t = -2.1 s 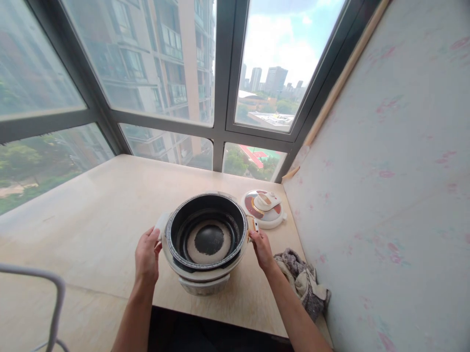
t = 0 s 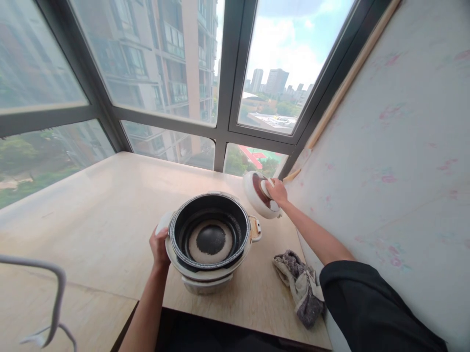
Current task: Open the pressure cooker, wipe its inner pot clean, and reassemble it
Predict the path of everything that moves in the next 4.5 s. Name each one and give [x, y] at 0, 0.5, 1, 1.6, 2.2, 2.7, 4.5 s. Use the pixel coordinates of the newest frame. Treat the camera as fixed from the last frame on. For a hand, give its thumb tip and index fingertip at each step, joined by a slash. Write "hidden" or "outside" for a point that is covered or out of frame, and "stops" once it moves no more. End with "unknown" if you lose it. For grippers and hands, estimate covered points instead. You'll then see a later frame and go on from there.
gold and white pressure cooker body: hidden [211, 254] [208, 258] [205, 268] [205, 269] [204, 270] hidden
white and maroon cooker lid: [261, 194] [247, 188] [225, 208] [217, 226] [212, 225] [212, 227] [211, 230]
right hand: [267, 182]/[270, 181] [251, 166]/[253, 160] [219, 187]/[225, 179] [209, 206]/[215, 196] [205, 205]/[213, 197] [205, 207]/[212, 198] [200, 215]/[203, 202]

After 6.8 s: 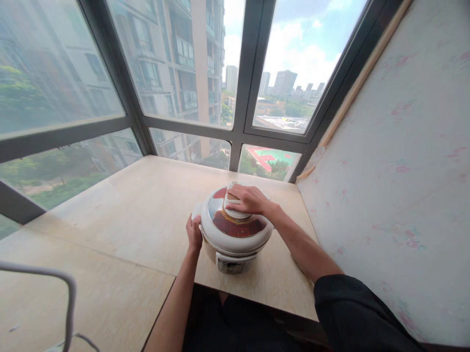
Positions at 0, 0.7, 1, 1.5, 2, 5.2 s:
gold and white pressure cooker body: [232, 252] [236, 253] [236, 253] [237, 253] [236, 252] [303, 265]
white and maroon cooker lid: [236, 216] [237, 214] [236, 215] [236, 214] [236, 215] [318, 234]
left hand: [198, 215]/[201, 220] [199, 216]/[200, 220] [199, 217]/[200, 220] [201, 217]/[201, 222] [201, 217]/[201, 221] [243, 230]/[250, 232]
right hand: [226, 206]/[227, 196] [277, 218]/[268, 212] [276, 215]/[265, 213] [275, 219]/[269, 215] [275, 219]/[271, 212] [375, 270]/[380, 262]

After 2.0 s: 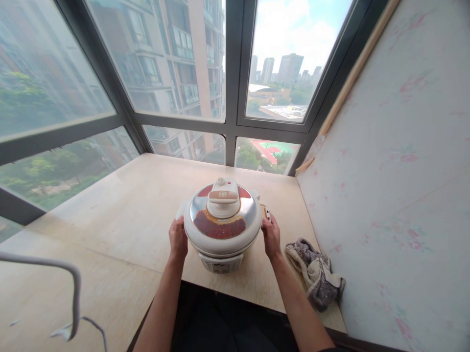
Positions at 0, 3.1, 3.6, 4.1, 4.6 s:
gold and white pressure cooker body: [222, 252] [292, 266] stops
white and maroon cooker lid: [222, 213] [308, 233] stops
left hand: [185, 217]/[186, 221] [230, 229]/[240, 230] [211, 244]/[216, 246] [215, 244]/[219, 248] [216, 242]/[219, 244]
right hand: [264, 218]/[261, 210] [368, 275]/[376, 265] [224, 256]/[219, 258] [230, 244]/[227, 247] [236, 242]/[232, 242]

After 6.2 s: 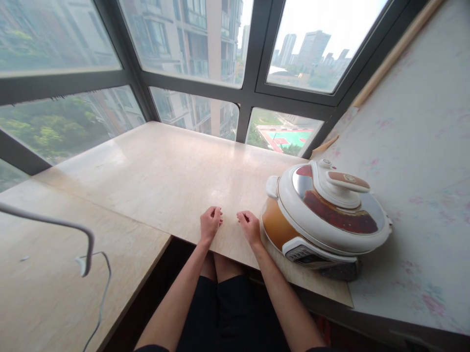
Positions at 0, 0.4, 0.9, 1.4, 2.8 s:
left hand: [220, 208]/[222, 212] [215, 209]/[219, 212] [213, 209]/[217, 210] [215, 208]/[217, 210] [271, 185]/[263, 194]
right hand: [240, 213]/[237, 217] [239, 215]/[237, 220] [239, 216]/[238, 220] [243, 228]/[241, 233] [377, 220]/[368, 216]

